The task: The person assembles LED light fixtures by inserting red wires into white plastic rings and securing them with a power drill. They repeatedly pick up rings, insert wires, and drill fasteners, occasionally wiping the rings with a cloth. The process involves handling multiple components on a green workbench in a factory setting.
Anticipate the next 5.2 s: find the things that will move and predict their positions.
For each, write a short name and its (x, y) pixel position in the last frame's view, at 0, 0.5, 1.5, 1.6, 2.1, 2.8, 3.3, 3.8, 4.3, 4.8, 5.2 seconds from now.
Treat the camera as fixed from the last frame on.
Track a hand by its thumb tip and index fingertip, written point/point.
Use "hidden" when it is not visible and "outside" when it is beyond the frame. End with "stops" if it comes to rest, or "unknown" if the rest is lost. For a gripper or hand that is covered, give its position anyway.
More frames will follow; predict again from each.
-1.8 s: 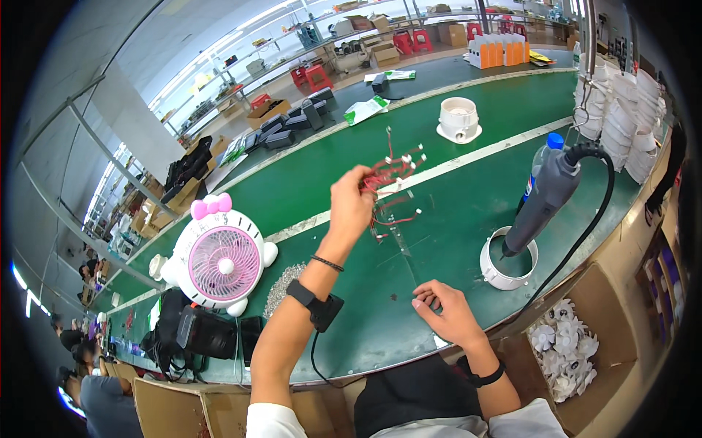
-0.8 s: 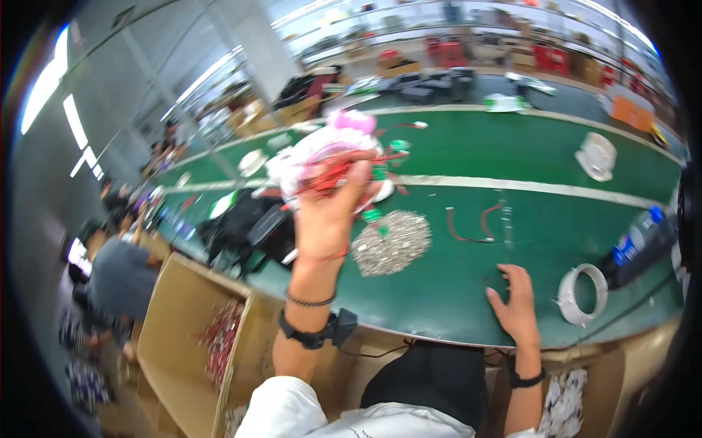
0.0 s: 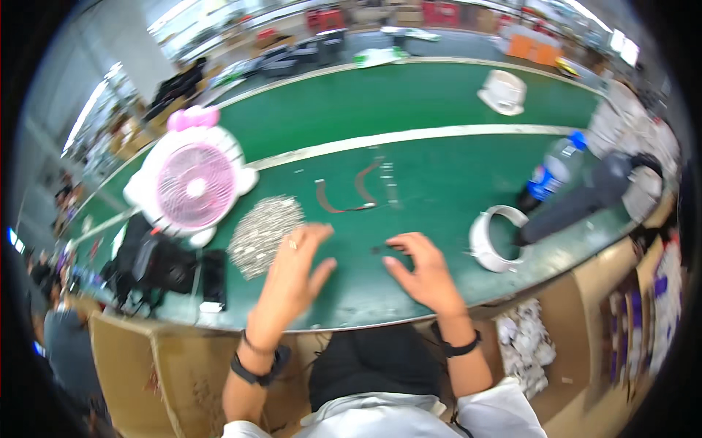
red wire with small green board: (328, 207) (330, 226) hidden hidden hidden hidden hidden hidden hidden hidden hidden
red wire with white connectors: (360, 181) (360, 181) (360, 181) (363, 177) (369, 212) (383, 183) (394, 178) stops
white plastic ring: (114, 187) (114, 187) (114, 187) (114, 187) (114, 187) (198, 150) (230, 140) (336, 192) (340, 256) (336, 244) (333, 243)
red wire with small green board: hidden hidden hidden hidden hidden hidden hidden (389, 223) (393, 270) (398, 258) (394, 259)
dark gray electric screwdriver: (581, 199) (581, 199) (581, 199) (581, 199) (581, 199) (581, 199) (581, 199) (581, 199) (555, 226) (434, 245) (418, 248)
left hand: (332, 265)/(330, 229) (316, 236)/(315, 231) (371, 233)/(362, 195) (389, 219)/(380, 198) (359, 207)/(355, 216) (327, 202)/(319, 180) (261, 138)/(254, 140) (344, 238)/(317, 223) (374, 304)/(374, 289) (387, 292)/(386, 279) (386, 293)/(384, 280)
right hand: (390, 261)/(393, 244) (390, 258)/(392, 242) (387, 266)/(389, 245) (388, 262)/(389, 238) (392, 235)/(379, 215) (407, 183)/(406, 175) (441, 273)/(450, 244) (540, 250)/(593, 238) (556, 193)/(561, 172) (387, 233)/(408, 218) (381, 235)/(397, 221)

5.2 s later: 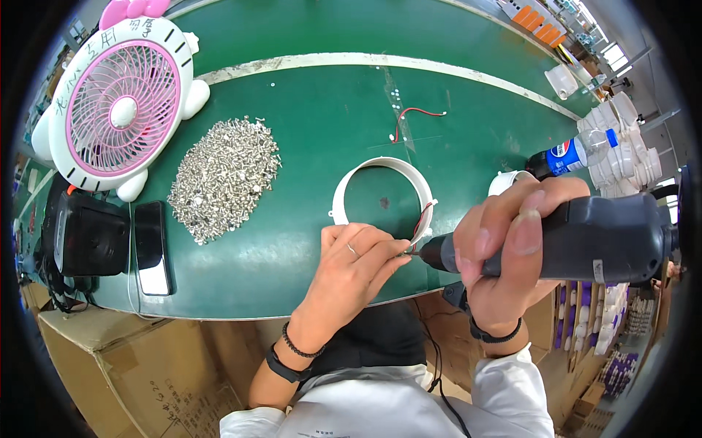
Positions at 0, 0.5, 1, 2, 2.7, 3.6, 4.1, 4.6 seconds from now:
white plastic ring: (382, 205) (384, 206) (371, 209) (381, 205) (388, 207) (386, 201) (327, 234) (352, 215)
red wire with small green board: (421, 220) (425, 220) (418, 220) (422, 219) (420, 245) (424, 133) (389, 54) (389, 54)
dark gray electric screwdriver: (554, 241) (584, 272) (542, 246) (556, 272) (598, 250) (618, 254) (666, 202) (666, 202)
left hand: (402, 261)/(404, 247) (404, 259)/(409, 247) (385, 252)/(403, 230) (397, 262)/(402, 243) (371, 260)/(383, 228) (441, 73)/(427, 62) (362, 295)/(364, 251) (383, 93)/(375, 55)
right hand: (526, 218)/(530, 195) (602, 249)/(594, 214) (510, 222)/(530, 183) (549, 247)/(545, 208) (598, 215)/(597, 204) (592, 223)/(602, 212) (523, 249)/(553, 228) (461, 258)/(492, 250)

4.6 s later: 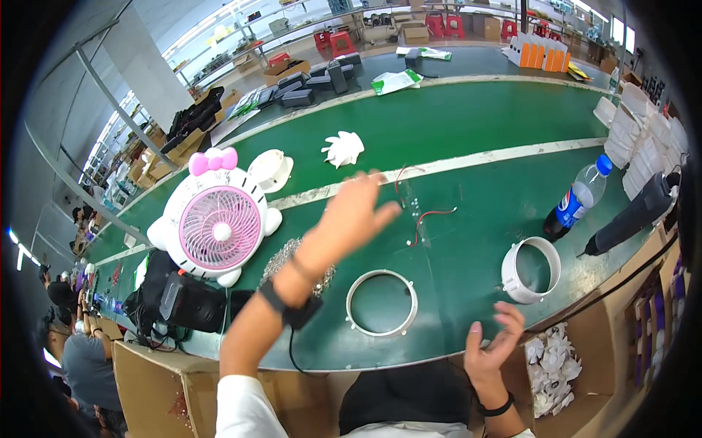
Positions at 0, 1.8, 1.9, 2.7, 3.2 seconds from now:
white plastic ring: (382, 303) (312, 137) (298, 131) (316, 147) (327, 144)
left hand: (394, 210)/(384, 181) (319, 179)/(326, 174) (305, 162)/(311, 154) (314, 151)/(319, 144) (320, 149)/(327, 143)
right hand: (476, 327)/(498, 317) (464, 314)/(478, 303) (461, 315)/(475, 304) stops

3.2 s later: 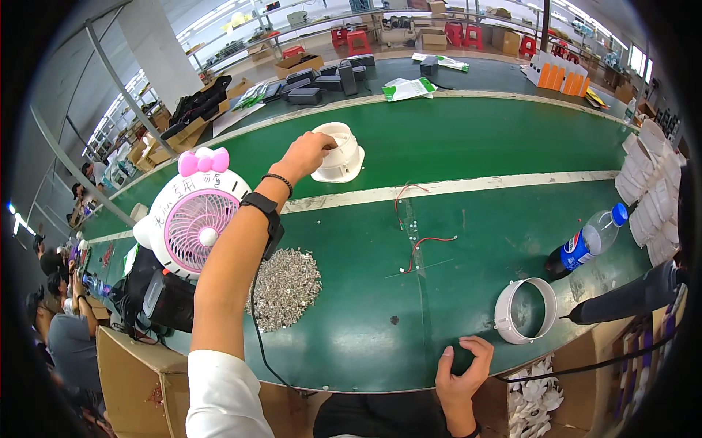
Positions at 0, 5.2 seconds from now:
left hand: (325, 153)/(333, 147) (370, 346)/(361, 347)

